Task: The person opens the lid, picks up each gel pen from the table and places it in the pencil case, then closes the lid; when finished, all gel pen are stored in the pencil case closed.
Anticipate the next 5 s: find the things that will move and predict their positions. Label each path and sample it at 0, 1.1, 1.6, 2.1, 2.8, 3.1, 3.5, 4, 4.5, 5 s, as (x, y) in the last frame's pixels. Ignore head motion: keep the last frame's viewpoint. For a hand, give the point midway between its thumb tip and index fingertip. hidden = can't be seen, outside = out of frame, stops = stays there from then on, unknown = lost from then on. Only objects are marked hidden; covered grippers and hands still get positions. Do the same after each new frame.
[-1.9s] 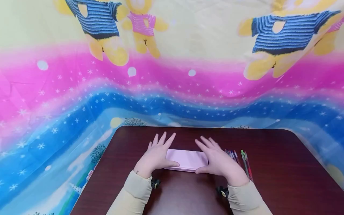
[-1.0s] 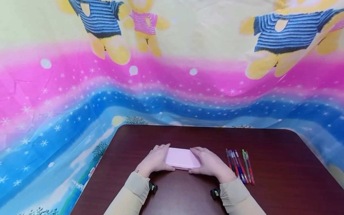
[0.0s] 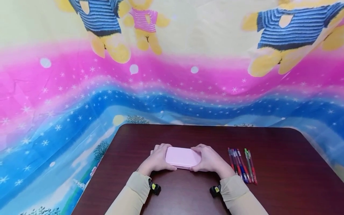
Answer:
pink pencil case: (183, 158) (188, 157) (188, 153) (188, 151) stops
left hand: (176, 158) (176, 156) (174, 154) (175, 153) stops
right hand: (192, 159) (199, 145) (204, 139) (204, 133) (207, 134) (217, 135) (250, 155) (255, 161) (253, 160) (253, 169)

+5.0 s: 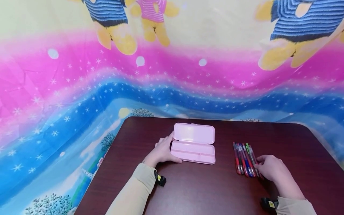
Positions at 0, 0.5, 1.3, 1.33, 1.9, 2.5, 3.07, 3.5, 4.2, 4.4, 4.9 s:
red gel pen: (256, 161) (255, 152) (195, 148) stops
green-capped gel pen: (253, 159) (253, 159) (253, 159) (253, 159) (253, 159) (253, 159) (253, 159) (252, 159) (254, 160) (255, 159) (232, 145)
right hand: (259, 165) (258, 157) (200, 150) (199, 150) (198, 149) (227, 133) (253, 147) (253, 148) (253, 149) (255, 148) (226, 138)

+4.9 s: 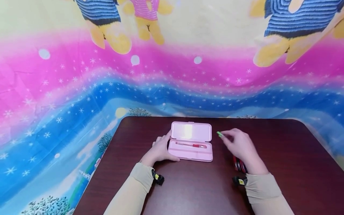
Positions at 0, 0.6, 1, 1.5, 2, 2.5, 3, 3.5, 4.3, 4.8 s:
green-capped gel pen: (228, 142) (191, 144) (191, 147) stops
right hand: (223, 136) (187, 144) (183, 146) (184, 147) (195, 141) (241, 146) (250, 159) (250, 160) (246, 161) (247, 161)

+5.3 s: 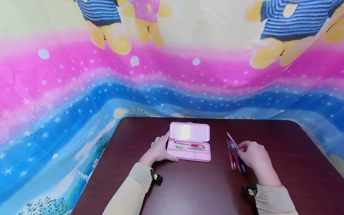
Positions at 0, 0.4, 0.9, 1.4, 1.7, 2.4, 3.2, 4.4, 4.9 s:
red gel pen: (237, 147) (204, 137) (191, 142) (190, 145) stops
blue gel pen: (239, 158) (239, 158) (239, 158) (239, 158) (239, 158) (239, 157) (240, 156) (236, 148) (205, 140)
right hand: (240, 150) (210, 140) (194, 145) (193, 147) (193, 147) (222, 143) (242, 159) (240, 152) (210, 143)

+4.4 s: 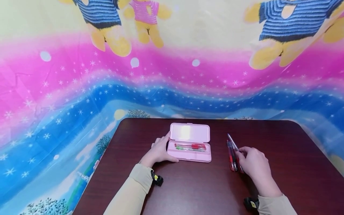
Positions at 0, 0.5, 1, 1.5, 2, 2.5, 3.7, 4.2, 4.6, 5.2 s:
blue gel pen: (236, 149) (205, 141) (191, 145) stops
red gel pen: (236, 157) (236, 157) (236, 157) (236, 157) (236, 157) (236, 157) (238, 158) (240, 156) (222, 145) (190, 143)
right hand: (240, 152) (210, 143) (195, 146) (194, 148) (198, 147) (234, 148) (240, 163) (243, 161) (228, 151) (197, 147)

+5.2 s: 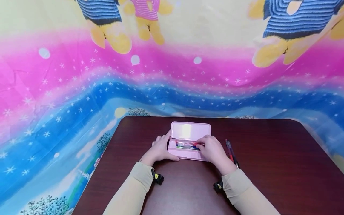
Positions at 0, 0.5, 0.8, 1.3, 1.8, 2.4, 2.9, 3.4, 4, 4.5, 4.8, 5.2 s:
black gel pen: (233, 155) (233, 155) (233, 155) (233, 155) (233, 155) (234, 157) (235, 157) (235, 156) (207, 142) (190, 146) stops
right hand: (198, 146) (196, 147) (197, 147) (219, 147) (238, 159) (237, 160) (237, 161) (238, 161) (215, 146) (195, 147) (194, 148) (200, 147)

